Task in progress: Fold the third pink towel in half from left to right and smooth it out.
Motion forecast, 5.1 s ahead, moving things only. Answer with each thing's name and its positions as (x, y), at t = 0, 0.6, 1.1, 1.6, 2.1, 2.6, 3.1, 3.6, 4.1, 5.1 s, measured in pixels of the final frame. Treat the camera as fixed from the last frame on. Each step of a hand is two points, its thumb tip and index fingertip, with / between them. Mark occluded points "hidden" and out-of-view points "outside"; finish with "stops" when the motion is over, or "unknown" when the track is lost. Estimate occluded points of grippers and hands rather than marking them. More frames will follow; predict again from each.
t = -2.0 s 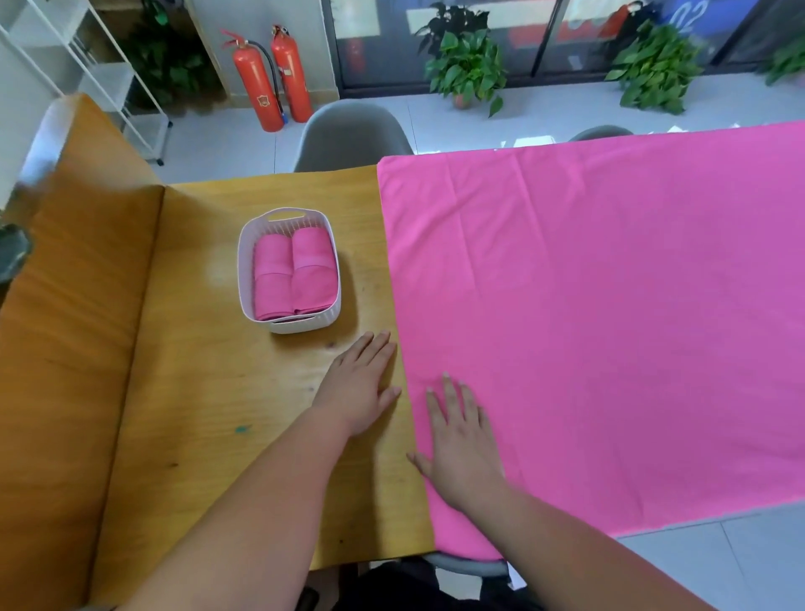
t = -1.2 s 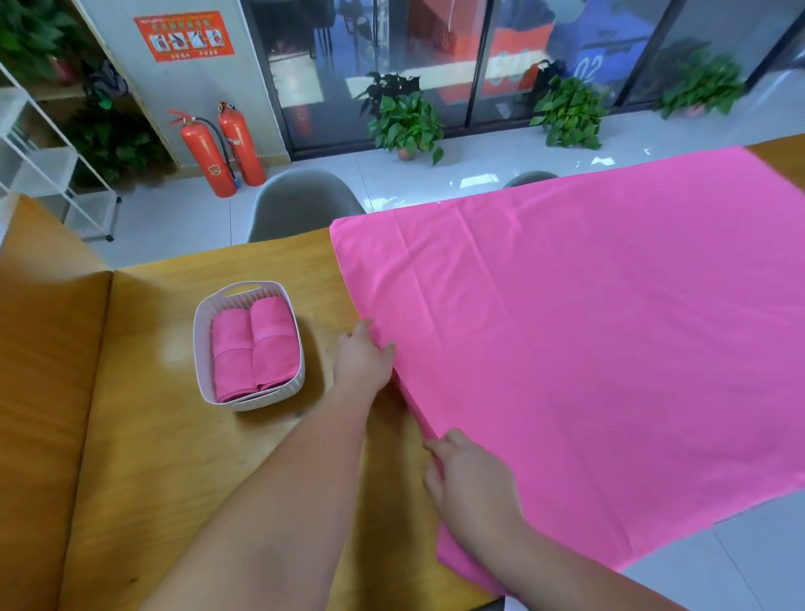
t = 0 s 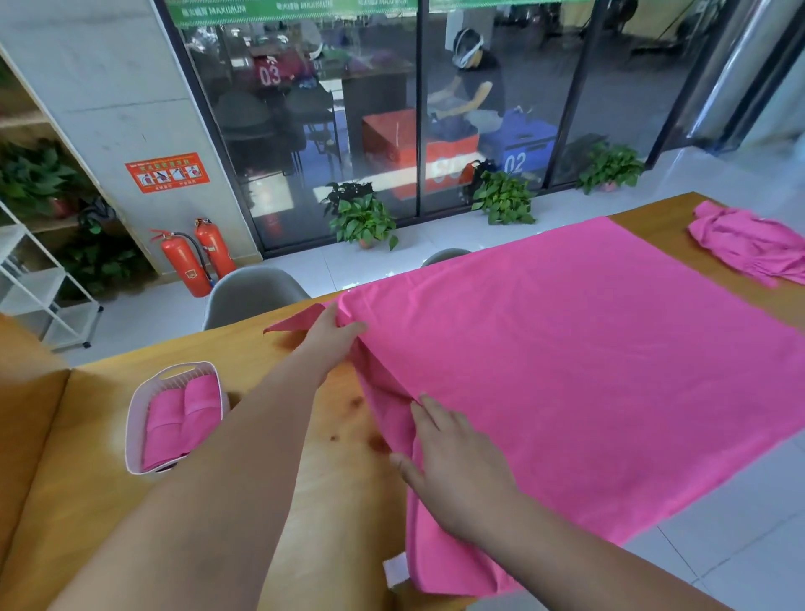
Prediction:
large pink towel: (560, 378) (704, 355) (660, 395) (681, 329) (701, 301) (723, 284) (686, 295) (659, 308) (668, 318) (720, 316)
left hand: (363, 324)/(341, 304) (501, 257)/(490, 245) (618, 215)/(558, 208) (700, 185)/(633, 172) (729, 187)/(674, 175) (721, 216)/(678, 203) (738, 332)/(711, 330) (769, 356)/(764, 357) (797, 379)/(779, 370) outside/(779, 396)
right hand: (395, 447)/(415, 393) (598, 364)/(601, 321) (732, 307)/(726, 276) (798, 251)/(789, 232) outside outside/(785, 258) (782, 297)/(764, 299) outside/(799, 314) outside outside

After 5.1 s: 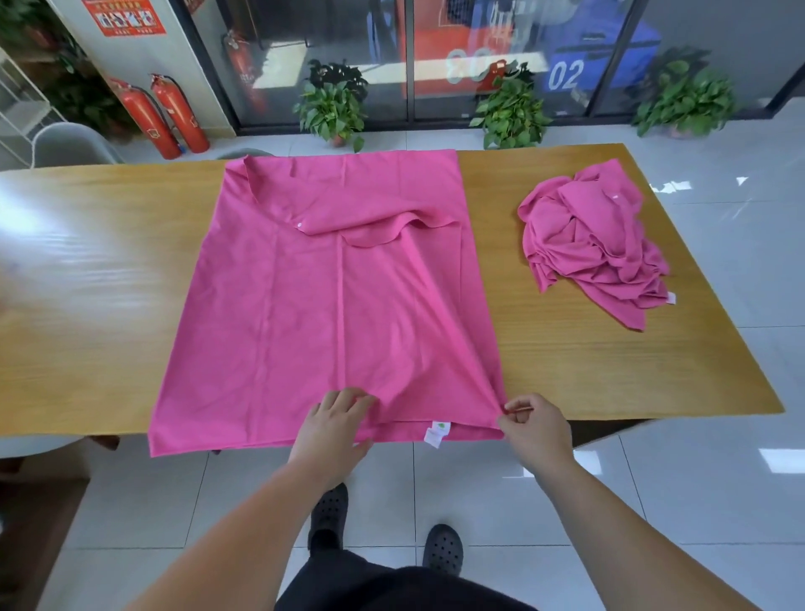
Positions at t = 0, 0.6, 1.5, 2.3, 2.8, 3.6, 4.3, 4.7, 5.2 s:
large pink towel: (340, 290) (339, 293) (341, 298) (349, 300) (348, 303) (347, 302) (368, 303) (370, 305) (360, 305)
left hand: (367, 444)/(374, 403) (333, 429)/(332, 429) (336, 429)/(330, 444) (327, 445)/(316, 445) (324, 439)/(314, 442) (318, 428)/(307, 435) (333, 437)/(317, 440) (337, 453)/(326, 450) (336, 451)/(327, 442)
right hand: (500, 422)/(505, 411) (506, 429)/(508, 431) (502, 424)/(505, 428) (509, 439)/(515, 431) (513, 433)/(513, 432) (494, 356)/(488, 368) (539, 421)/(525, 426) (530, 440)/(550, 429) (450, 439)/(457, 418)

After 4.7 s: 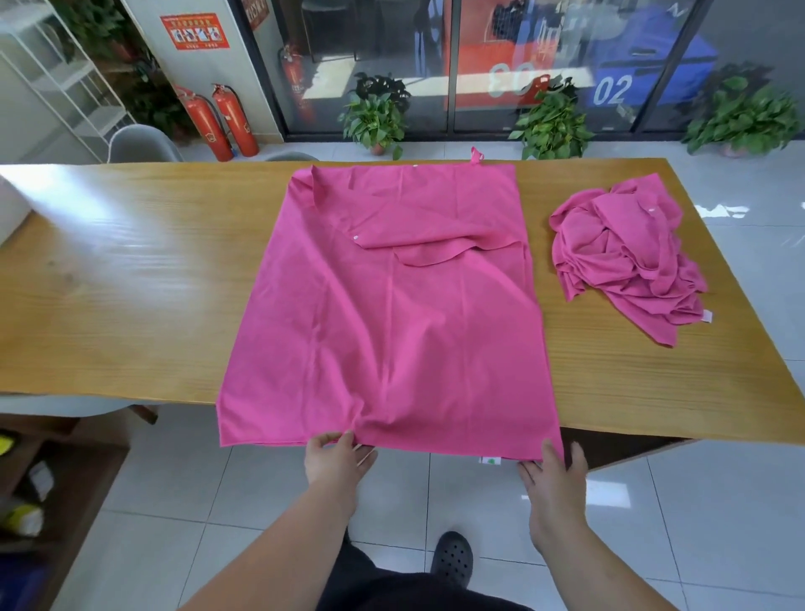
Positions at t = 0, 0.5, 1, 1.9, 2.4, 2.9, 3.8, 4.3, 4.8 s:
large pink towel: (396, 300) (386, 299) (371, 295) (362, 299) (357, 300) (329, 295) (313, 322) (324, 320) (327, 316)
left hand: (355, 438)/(344, 435) (354, 435)/(346, 426) (307, 429)/(296, 414) (201, 422)/(195, 415) (182, 402)/(196, 383) (167, 325)/(177, 301) (146, 445)/(156, 417) (145, 453)/(164, 423) (251, 395)/(252, 365)
right hand: (545, 444)/(567, 436) (464, 434)/(473, 415) (392, 423)/(394, 403) (393, 438)/(395, 415) (387, 439)/(407, 405) (394, 419)/(416, 385) (365, 475)/(387, 435) (384, 485)/(392, 471) (378, 406)/(399, 386)

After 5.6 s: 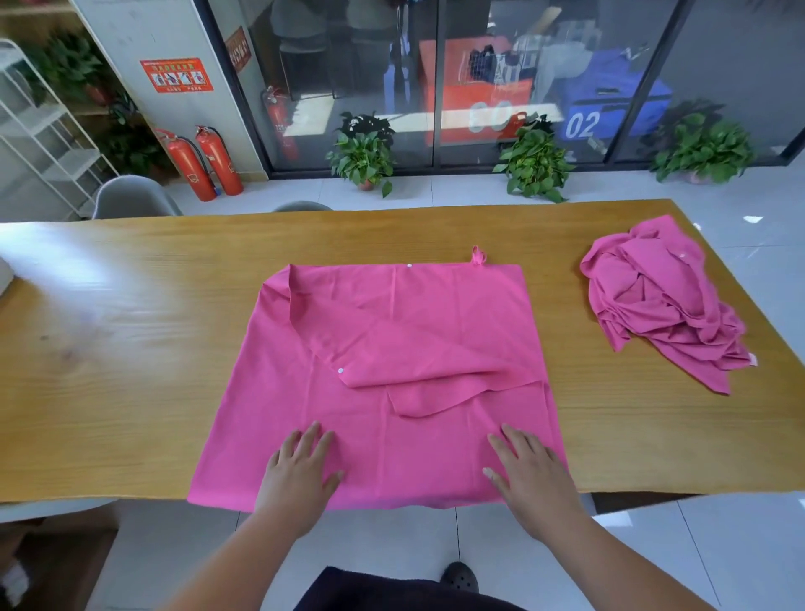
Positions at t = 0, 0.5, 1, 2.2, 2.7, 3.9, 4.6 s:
large pink towel: (396, 416) (397, 428) (402, 415) (408, 401) (407, 402) (420, 373) (419, 372)
left hand: (341, 467)/(328, 430) (357, 429)/(349, 389) (367, 328)/(357, 306) (395, 280)/(398, 269) (405, 272)/(402, 266) (394, 244)/(388, 251) (392, 249)/(388, 255)
right hand: (489, 462)/(494, 437) (465, 438)/(467, 419) (489, 322)/(485, 306) (514, 281)/(519, 279) (517, 280)/(528, 276) (519, 221)/(525, 223) (506, 220)/(509, 226)

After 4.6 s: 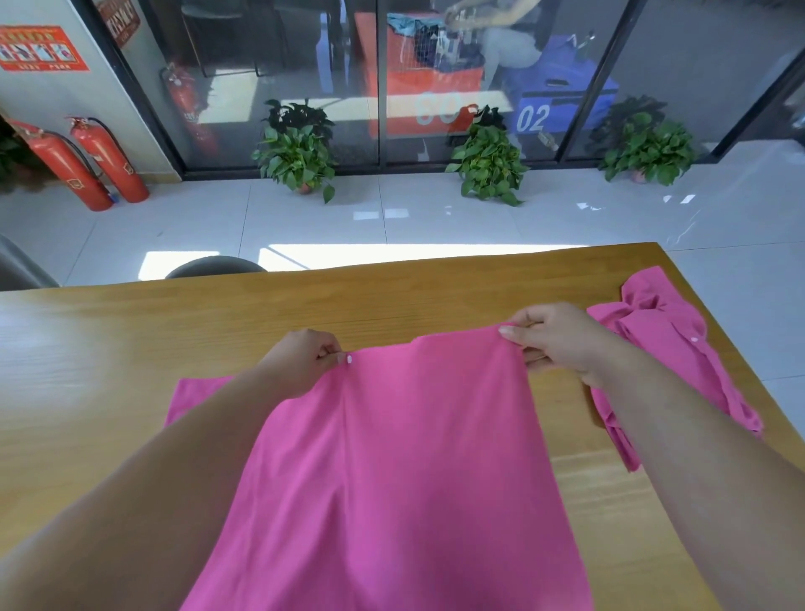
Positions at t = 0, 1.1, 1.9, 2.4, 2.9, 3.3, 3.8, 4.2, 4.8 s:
large pink towel: (390, 504) (365, 512) (372, 562) (372, 562) (372, 562) (371, 554) (339, 553) (333, 554) (340, 558)
left hand: (344, 355)/(339, 363) (328, 443)/(308, 409) (304, 528)/(279, 477) (275, 530)/(251, 482) (226, 481)/(209, 440) (179, 447)/(161, 435) (164, 423)/(142, 442) (165, 424)/(134, 441) (153, 419)/(148, 414)
right hand: (504, 335)/(506, 338) (465, 439)/(488, 403) (472, 504)/(494, 450) (400, 504)/(412, 454) (335, 450)/(357, 402) stops

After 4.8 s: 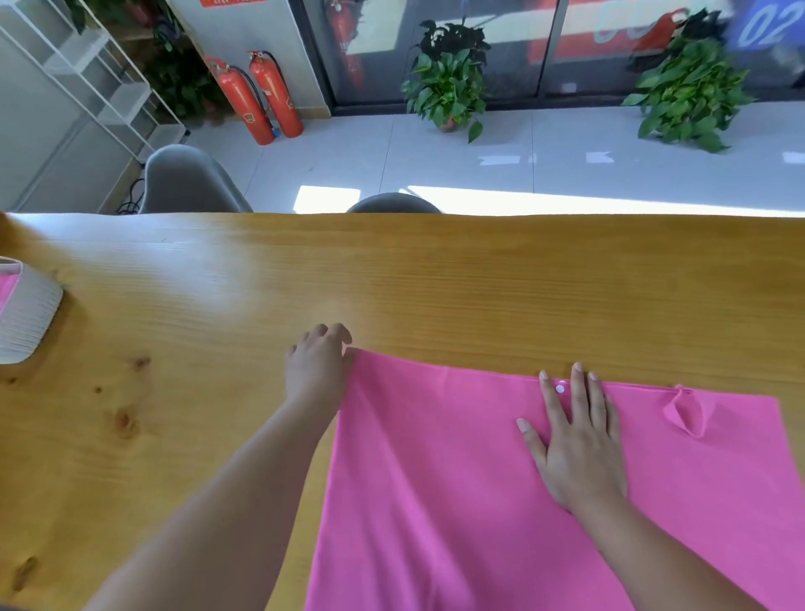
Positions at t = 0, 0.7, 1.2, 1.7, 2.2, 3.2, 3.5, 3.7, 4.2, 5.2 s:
large pink towel: (528, 529) (536, 536) (545, 524) (551, 518) (555, 502) (563, 484) (568, 464) (572, 452) (574, 430) (595, 437)
left hand: (353, 349)/(348, 343) (468, 412)/(448, 367) (423, 404)/(403, 356) (483, 436)/(465, 386) (441, 378)/(419, 338) (466, 506)/(452, 450) (426, 475)/(408, 423) (459, 420)/(431, 371) (441, 484)/(426, 429) (523, 587)/(505, 514)
right hand: (526, 419)/(555, 375) (522, 390)/(553, 349) (618, 405)/(635, 363) (547, 437)/(557, 391) (625, 396)/(654, 364) (608, 526)/(621, 475) (687, 499)/(705, 453) (654, 439)/(677, 398) (664, 503)/(685, 455) (606, 579)/(625, 515)

